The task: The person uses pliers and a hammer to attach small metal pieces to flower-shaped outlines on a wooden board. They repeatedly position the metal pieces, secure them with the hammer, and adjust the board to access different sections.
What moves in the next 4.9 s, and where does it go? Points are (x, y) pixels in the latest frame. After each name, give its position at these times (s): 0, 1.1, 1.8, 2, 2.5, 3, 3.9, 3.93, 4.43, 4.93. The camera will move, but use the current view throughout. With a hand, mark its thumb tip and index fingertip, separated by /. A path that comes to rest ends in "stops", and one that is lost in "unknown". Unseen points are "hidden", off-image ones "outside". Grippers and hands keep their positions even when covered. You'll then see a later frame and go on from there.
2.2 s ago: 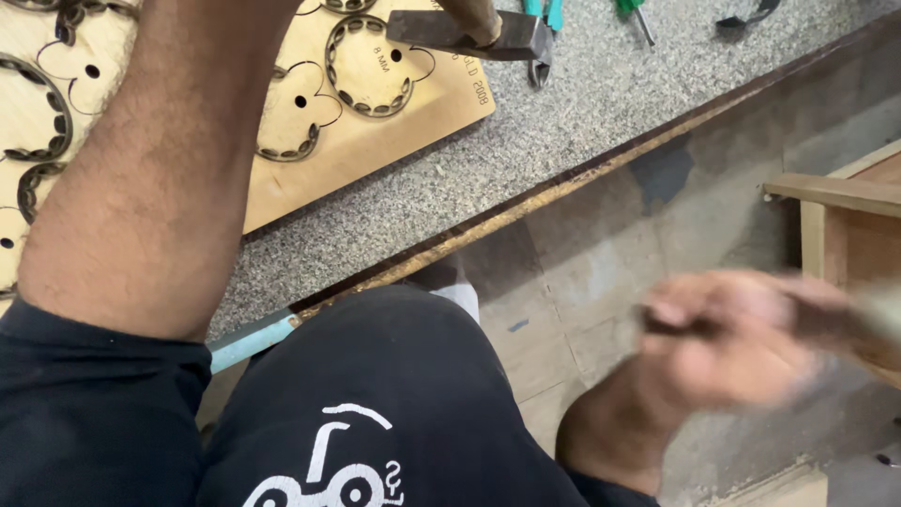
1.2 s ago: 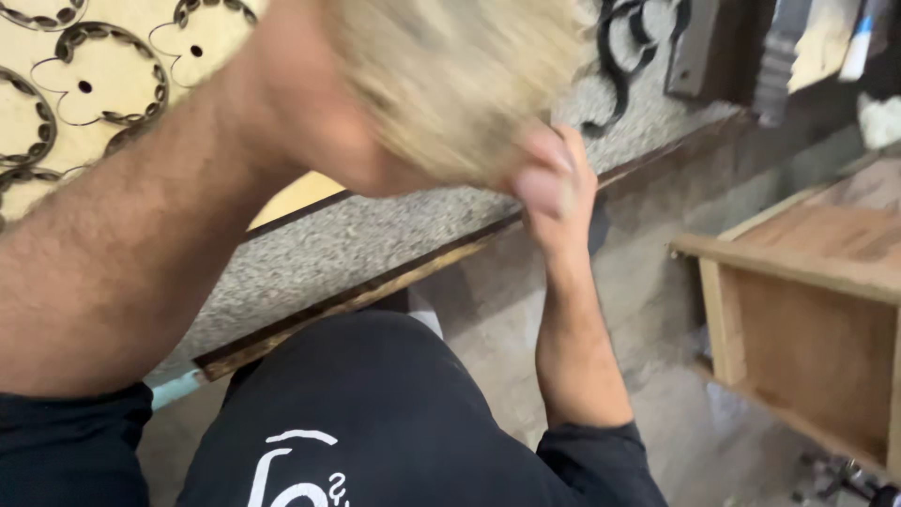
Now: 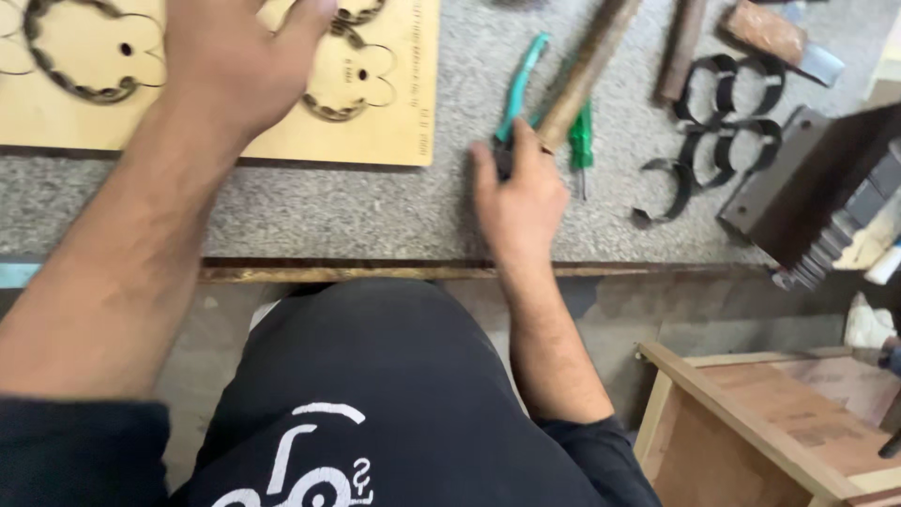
hammer with long plain wooden handle: (591, 63) (650, 38) stops
teal-handled pliers: (521, 99) (515, 133) (451, 110) (451, 114) (461, 124) (497, 133) (468, 129) (476, 131) (558, 119) (558, 119)
green screwdriver: (581, 138) (581, 138) (581, 138) (581, 138) (581, 138) (581, 138) (581, 138) (581, 138) (581, 138) (454, 157)
right hand: (479, 152)/(512, 127) (505, 166)/(510, 143) (455, 140)/(487, 92) (437, 143)/(494, 75) (453, 148)/(506, 74) (505, 151)/(544, 55) (441, 148)/(440, 80) (446, 143)/(444, 83) (660, 120)/(695, 99) (597, 186)/(593, 163)

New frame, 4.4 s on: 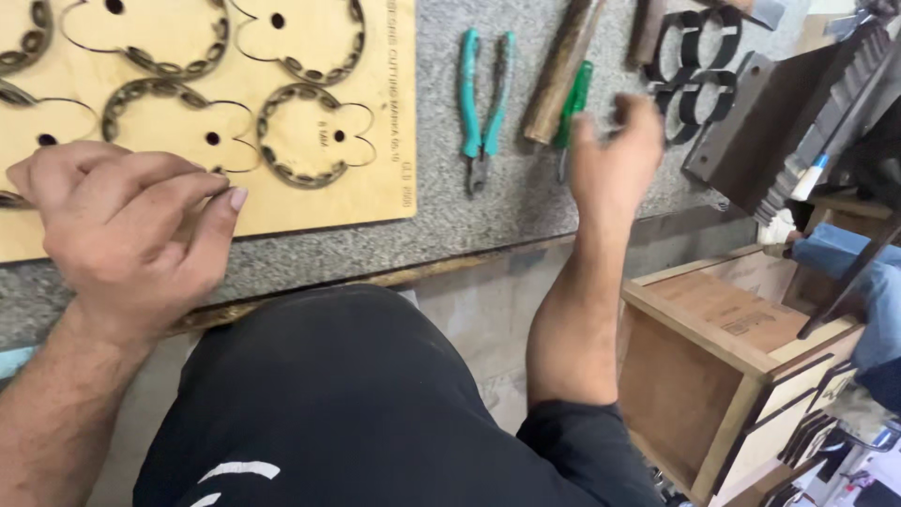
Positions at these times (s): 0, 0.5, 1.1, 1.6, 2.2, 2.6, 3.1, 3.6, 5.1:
hammer with white-taped handle: (648, 31) (648, 31) outside (536, 29) (460, 54) (457, 56) (462, 58) (399, 114) (443, 86)
green screwdriver: (574, 106) (361, 162) (107, 186) (155, 117) (185, 105) (195, 79) (229, 49) (230, 51) (177, 63)
left hand: (227, 199)/(214, 193) (408, 215)/(410, 189) outside (50, 212)/(31, 211) (55, 205)/(49, 203) (57, 182)/(58, 164) (119, 173)/(98, 151) (115, 171)/(90, 135) (73, 176)/(72, 159)
right hand: (572, 124)/(603, 104) (517, 208)/(512, 187) outside (468, 180)/(453, 150) (394, 207)/(389, 166) (392, 212)/(385, 168) (395, 219)/(384, 172) (355, 278)/(289, 273) (396, 255)/(376, 179)

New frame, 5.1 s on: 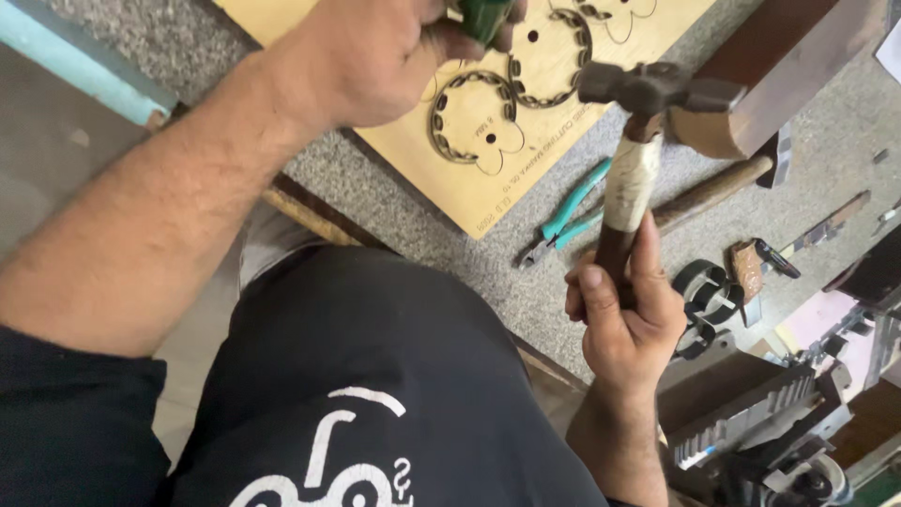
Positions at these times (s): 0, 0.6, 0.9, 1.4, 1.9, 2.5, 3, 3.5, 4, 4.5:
hammer with white-taped handle: (629, 186) (623, 177) (634, 176) (640, 168) (621, 172) (686, 189) (631, 172) (637, 194) (579, 187) (649, 213)
green screwdriver: (481, 20) (496, 36) (501, 58) (503, 44) (506, 64) (507, 29) (465, 22) (481, 61) (464, 75) (454, 63)
left hand: (462, 28)/(500, 24) (481, 67)/(493, 34) (494, 102)/(511, 45) (487, 75)/(507, 33) (500, 70)/(533, 54) (472, 49)/(533, 26) (430, 44)/(480, 35) (447, 59)/(500, 59) (447, 67)/(496, 55) (340, 10)/outside
right hand: (592, 268)/(644, 210) (587, 258)/(638, 199) (593, 259)/(645, 204) (595, 260)/(650, 206) (604, 263)/(661, 211) (624, 270)/(684, 212) (589, 258)/(640, 199) (589, 264)/(644, 209) (586, 257)/(619, 207) (603, 277)/(649, 227)

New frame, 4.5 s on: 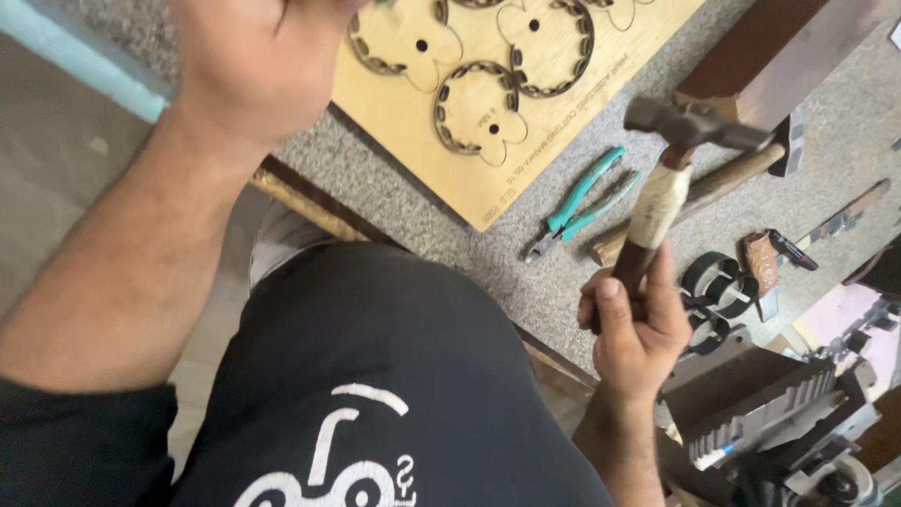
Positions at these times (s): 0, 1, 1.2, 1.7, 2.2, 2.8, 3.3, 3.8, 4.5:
hammer with white-taped handle: (656, 208) (649, 210) (693, 232) (726, 273) (810, 249) stops
green screwdriver: (439, 59) (386, 32) (445, 73) (659, 225) (789, 231) stops
left hand: (326, 6)/outside (406, 60)/(396, 23) (453, 123)/(446, 71) (643, 255)/(637, 216) (668, 305)/(683, 273) (504, 180)/(510, 163) (510, 172)/(527, 152) (507, 148)/(512, 116) (484, 125)/(485, 90)
right hand: (608, 275)/(656, 223) (591, 283)/(622, 244) (618, 304)/(663, 275) (655, 312)/(694, 305) (710, 394)/(740, 377) outside (867, 210)/(898, 206) outside outside

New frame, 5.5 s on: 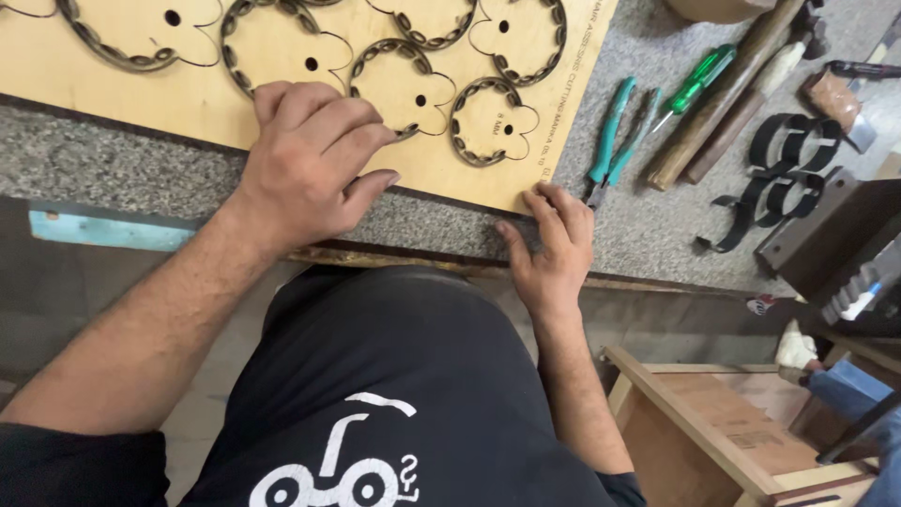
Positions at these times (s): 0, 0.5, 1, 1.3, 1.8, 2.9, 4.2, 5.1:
wooden die board with flower outlines: (324, 63) (324, 63) (324, 63) (324, 63) outside (290, 6) (325, 16) (216, 43)
left hand: (390, 179)/(389, 141) (392, 199)/(389, 134) (393, 207)/(387, 126) (348, 235)/(311, 189) (356, 215)/(292, 148) (111, 261)/(44, 174) outside (21, 96)/(47, 34)
right hand: (505, 224)/(530, 195) (508, 217)/(530, 191) (530, 211)/(547, 188) outside outside (582, 134)/(580, 145) (497, 255)/(472, 238) (504, 160)/(490, 142)

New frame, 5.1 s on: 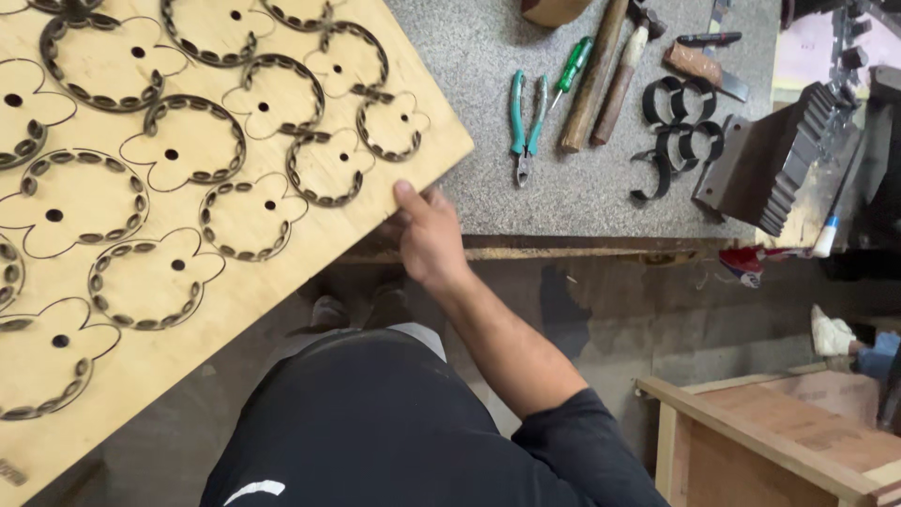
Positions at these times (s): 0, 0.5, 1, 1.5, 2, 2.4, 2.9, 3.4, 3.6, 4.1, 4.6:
wooden die board with flower outlines: (169, 183) (244, 118) (251, 109) (237, 86) (258, 99) (269, 116) (295, 124) (273, 134) (263, 132) (228, 133) (228, 133)
hammer with white-taped handle: (626, 68) (626, 68) (626, 68) (626, 68) outside outside outside outside outside outside hidden
hammer with long plain wooden handle: (597, 70) (597, 70) (597, 70) (597, 70) outside outside (510, 5) stops
teal-handled pliers: (525, 124) (525, 124) (525, 124) (525, 124) (524, 59) (529, 32) (533, 49) stops
green screwdriver: (573, 68) (573, 68) (573, 68) (573, 68) (547, 9) (548, 2) outside outside outside outside hidden
brown wooden block: (553, 13) (553, 13) (553, 13) (553, 13) (553, 13) outside outside hidden hidden hidden hidden
left hand: (32, 265)/(41, 220) (36, 164)/(56, 130) (27, 161)/(39, 148) (62, 209)/(49, 195) (211, 185)/(196, 175) (209, 207)/(176, 194) (210, 261)/(87, 201) (210, 255)/(91, 191) (198, 256)/(77, 187) (174, 228)/(146, 206) (177, 232)/(161, 219)
right hand: (402, 180)/(393, 171) (455, 196)/(449, 198) (440, 209)/(448, 234) (529, 135)/(569, 114) (516, 80)/(550, 41) (503, 29)/outside (532, 53)/(543, 17) (522, 142)/(531, 126) (521, 147)/(533, 129) (429, 313)/(424, 293) (464, 417)/(497, 396)

